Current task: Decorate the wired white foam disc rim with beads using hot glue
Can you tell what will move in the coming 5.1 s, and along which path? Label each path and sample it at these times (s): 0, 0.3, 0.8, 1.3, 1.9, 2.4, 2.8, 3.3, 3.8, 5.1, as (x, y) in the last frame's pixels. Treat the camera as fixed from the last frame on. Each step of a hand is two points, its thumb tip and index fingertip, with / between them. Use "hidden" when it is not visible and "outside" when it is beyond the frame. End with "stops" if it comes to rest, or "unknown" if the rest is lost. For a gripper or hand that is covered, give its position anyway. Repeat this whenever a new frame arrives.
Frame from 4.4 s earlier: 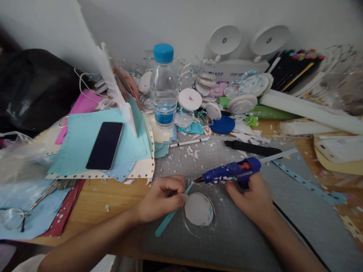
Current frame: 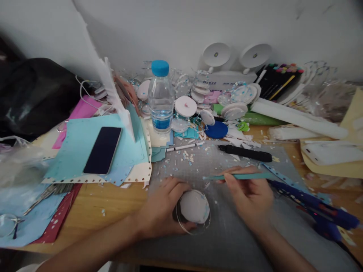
teal tweezers: (241, 177) (243, 177) (247, 188) (250, 197) (251, 199) (249, 194) (232, 179) (223, 176) (219, 176) (228, 176)
left hand: (194, 229)/(193, 192) (196, 233)/(195, 192) (195, 225)/(196, 190) (195, 226)/(196, 190) (194, 227)/(194, 187) (192, 224)/(192, 188) (193, 224)/(192, 189) (194, 228)/(194, 190) (197, 229)/(195, 191) (195, 236)/(194, 190)
right hand: (226, 174)/(226, 177) (235, 175)/(236, 179) (231, 186)/(233, 188) (228, 194)/(231, 193) (229, 197)/(232, 194) (231, 194)/(233, 189) (221, 185)/(221, 181) (217, 177)/(216, 178) (213, 175)/(214, 176) (219, 177)/(220, 177)

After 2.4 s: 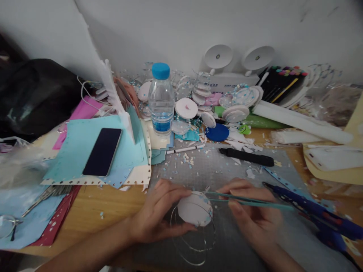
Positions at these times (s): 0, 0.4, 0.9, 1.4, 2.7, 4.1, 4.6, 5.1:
teal tweezers: (251, 202) (234, 186) (224, 182) (220, 181) (230, 182) (219, 180) (224, 180) (220, 199)
white foam disc with wire loops: (195, 209) (195, 209) (196, 211) (196, 211) (196, 214) (195, 217) (196, 212) (196, 212)
left hand: (192, 231)/(192, 193) (192, 231)/(192, 195) (194, 234)/(194, 196) (197, 236)/(195, 196) (195, 243)/(194, 195) (197, 240)/(200, 202) (193, 236)/(194, 187) (183, 198)/(187, 195)
right hand: (232, 201)/(234, 197) (222, 191)/(222, 187) (217, 183)/(217, 183) (214, 180)/(214, 181) (220, 182)/(221, 182) (206, 175)/(207, 178) (211, 176)/(217, 180) (209, 200)/(219, 202)

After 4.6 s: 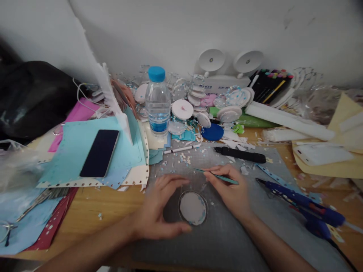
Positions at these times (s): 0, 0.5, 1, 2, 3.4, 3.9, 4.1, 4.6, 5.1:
blue hot glue gun: (306, 204) (306, 204) (306, 204) (306, 204) (306, 204) (304, 202) (303, 202) (272, 166) (223, 180)
teal tweezers: (219, 177) (215, 195) (216, 190) (211, 188) (174, 219) (169, 213) (169, 212) (168, 214) (171, 217)
left hand: (190, 231)/(190, 184) (180, 195)/(184, 193) (181, 194)/(183, 198) (182, 197)/(183, 201) (177, 196)/(170, 210) (174, 192)/(167, 205) (174, 192)/(165, 205) (175, 194)/(163, 205) (178, 204)/(163, 208)
right hand: (207, 174)/(212, 177) (205, 196)/(214, 197) (207, 190)/(216, 191) (207, 186)/(215, 189) (216, 228)/(207, 233) unknown

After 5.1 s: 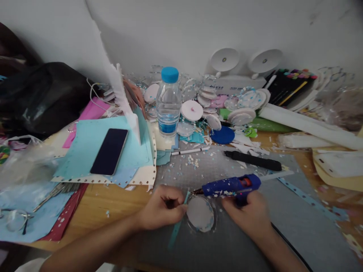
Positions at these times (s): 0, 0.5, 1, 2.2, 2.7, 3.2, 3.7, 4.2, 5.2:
blue hot glue gun: (233, 186) (232, 185) (231, 185) (249, 178) (325, 217) stops
teal tweezers: (179, 221) (180, 220) (179, 221) (180, 219) (180, 222) (177, 221) (180, 232) (251, 176) (255, 202)
left hand: (186, 208)/(170, 211) (186, 207)/(170, 210) (187, 208)/(171, 211) (187, 206)/(170, 210) (187, 204)/(172, 211) (183, 196)/(176, 211) (181, 197)/(168, 214) (208, 259)/(200, 188) (198, 229)/(203, 195)
right hand: (226, 193)/(233, 205) (224, 193)/(232, 205) (225, 194)/(234, 208) (235, 182)/(243, 189) (307, 218)/(317, 220) outside/(276, 243) (177, 231)/(173, 224) (237, 170)/(239, 172) (237, 196)/(238, 200)

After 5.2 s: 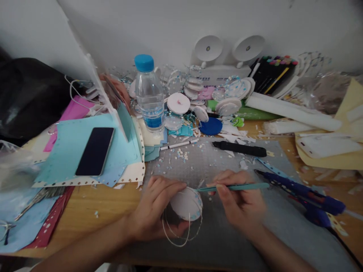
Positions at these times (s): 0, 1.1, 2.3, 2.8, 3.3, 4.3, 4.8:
teal tweezers: (235, 188) (224, 180) (219, 173) (219, 173) (222, 174) (217, 178) (224, 169)
white foam disc with wire loops: (187, 203) (186, 205) (189, 203) (190, 202) (191, 202) (183, 205) (162, 203)
right hand: (219, 185)/(219, 188) (214, 178)/(213, 182) (213, 172)/(213, 175) (214, 171)/(214, 174) (215, 171)/(215, 174) (211, 175)/(211, 179) (211, 170)/(216, 170)

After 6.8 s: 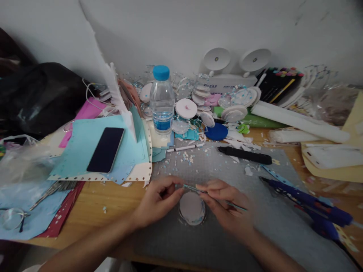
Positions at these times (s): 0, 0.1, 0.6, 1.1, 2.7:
teal tweezers: (217, 198) (217, 198) (220, 191) (217, 187) (218, 186)
left hand: (183, 189)/(186, 186) (183, 191)/(186, 186) (184, 192)/(187, 194) (184, 193)/(188, 196) (186, 194)/(188, 198)
right hand: (204, 197)/(208, 199) (204, 198)/(208, 199) (209, 191)/(215, 190) (210, 186)/(214, 185) (209, 185)/(215, 187)

